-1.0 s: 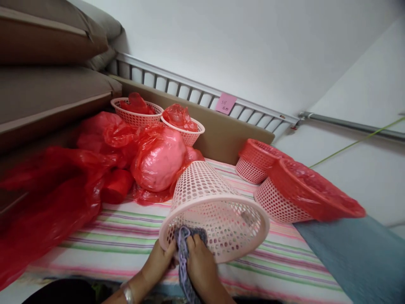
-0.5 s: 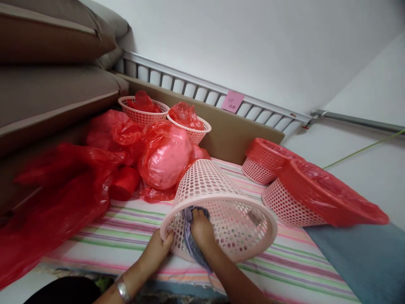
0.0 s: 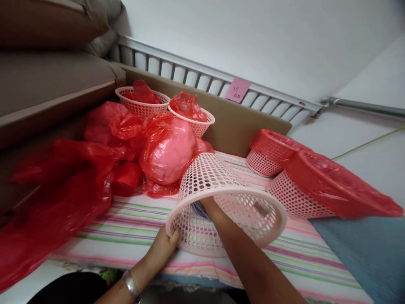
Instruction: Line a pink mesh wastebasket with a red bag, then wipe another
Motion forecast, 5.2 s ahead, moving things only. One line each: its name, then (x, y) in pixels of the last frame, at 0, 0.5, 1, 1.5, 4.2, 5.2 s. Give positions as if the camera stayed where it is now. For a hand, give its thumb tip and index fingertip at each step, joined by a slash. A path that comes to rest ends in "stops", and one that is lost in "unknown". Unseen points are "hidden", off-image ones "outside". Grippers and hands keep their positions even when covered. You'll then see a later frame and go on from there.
purple-grey cleaning cloth: (193, 237) (191, 248) (193, 212) (193, 211) hidden (194, 223)
left hand: (180, 227)/(184, 217) (181, 223)/(182, 212) (180, 224)/(180, 216) (181, 224)/(182, 222) (191, 232)/(188, 227) (181, 228)/(182, 221)

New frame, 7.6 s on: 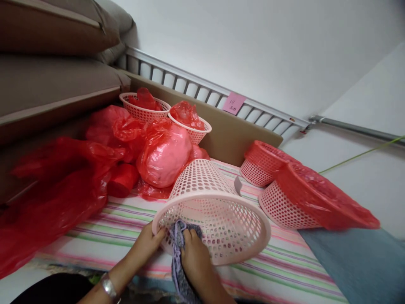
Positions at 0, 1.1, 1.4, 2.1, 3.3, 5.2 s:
pink mesh wastebasket: (210, 213) (217, 215) (218, 216) (213, 210) stops
purple-grey cleaning cloth: (179, 252) (188, 236) (183, 257) hidden (186, 219) (187, 215)
left hand: (169, 227)/(171, 227) (181, 237)/(178, 229) (179, 236)/(181, 230) (173, 230)/(175, 229) (172, 228)/(172, 220) (169, 226)/(172, 225)
right hand: (188, 247)/(183, 234) (194, 219)/(190, 212) (191, 255)/(185, 244) unknown

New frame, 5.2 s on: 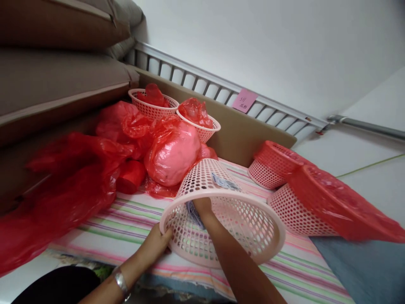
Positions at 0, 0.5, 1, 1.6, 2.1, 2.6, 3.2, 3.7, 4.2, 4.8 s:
purple-grey cleaning cloth: (194, 215) (184, 253) (186, 248) (188, 242) (193, 228) (196, 212) (184, 248) (191, 221) (189, 232) (185, 249)
left hand: (176, 225)/(179, 224) (181, 231)/(183, 233) (181, 233)/(182, 239) (183, 234)/(185, 244) (182, 232)/(186, 243) (178, 223)/(180, 228) (181, 228)/(183, 233) (179, 227)/(180, 220) (181, 228)/(185, 239) (183, 229)/(183, 226)
right hand: (196, 193)/(195, 187) (193, 250)/(187, 237) unknown

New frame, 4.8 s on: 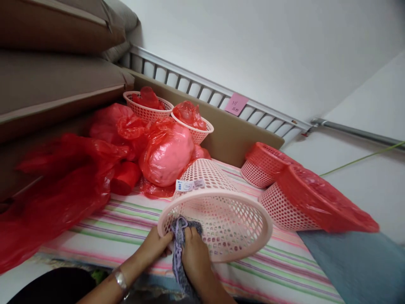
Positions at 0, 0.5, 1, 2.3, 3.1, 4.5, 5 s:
purple-grey cleaning cloth: (180, 247) (186, 217) (192, 226) (192, 211) (188, 234) (186, 227) (191, 209)
left hand: (177, 228)/(177, 225) (171, 222)/(172, 214) (182, 232)/(182, 240) (177, 227)/(177, 232) (183, 229)/(181, 227) (176, 224)/(178, 232) (177, 224)/(178, 232)
right hand: (188, 242)/(183, 235) (188, 196)/(187, 191) (193, 201)/(193, 195) (192, 186)/(190, 182) (196, 219)/(192, 214) (193, 211)/(190, 206) (191, 184)/(190, 183)

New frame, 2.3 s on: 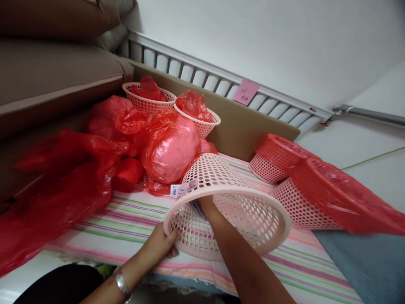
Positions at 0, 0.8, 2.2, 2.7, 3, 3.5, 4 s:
purple-grey cleaning cloth: (198, 209) (194, 233) (192, 225) (197, 206) (189, 232) (192, 224) hidden
right hand: (197, 182)/(195, 178) (202, 217)/(198, 211) (199, 209)/(196, 203) (196, 181)/(195, 179) (196, 218)/(192, 211) (197, 209)/(193, 204) unknown

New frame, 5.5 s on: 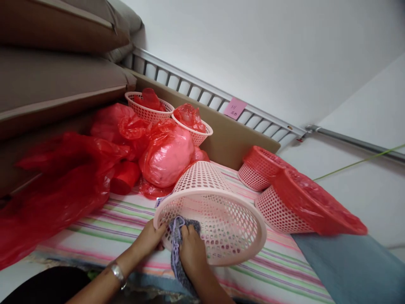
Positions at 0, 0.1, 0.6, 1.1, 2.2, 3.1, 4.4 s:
pink mesh wastebasket: (209, 214) (209, 213) (212, 211) (216, 209) (216, 209) (213, 210) (223, 211)
purple-grey cleaning cloth: (178, 247) (178, 246) (183, 218) hidden (188, 218) (182, 237) (191, 241)
left hand: (171, 221)/(170, 227) (170, 220)/(170, 227) (169, 220)/(171, 224) (180, 229)/(180, 235) (180, 230)/(180, 230) (178, 229)/(179, 242) (166, 206)/(167, 194)
right hand: (186, 239)/(181, 230) (186, 237)/(181, 229) (187, 199)/(186, 194) unknown

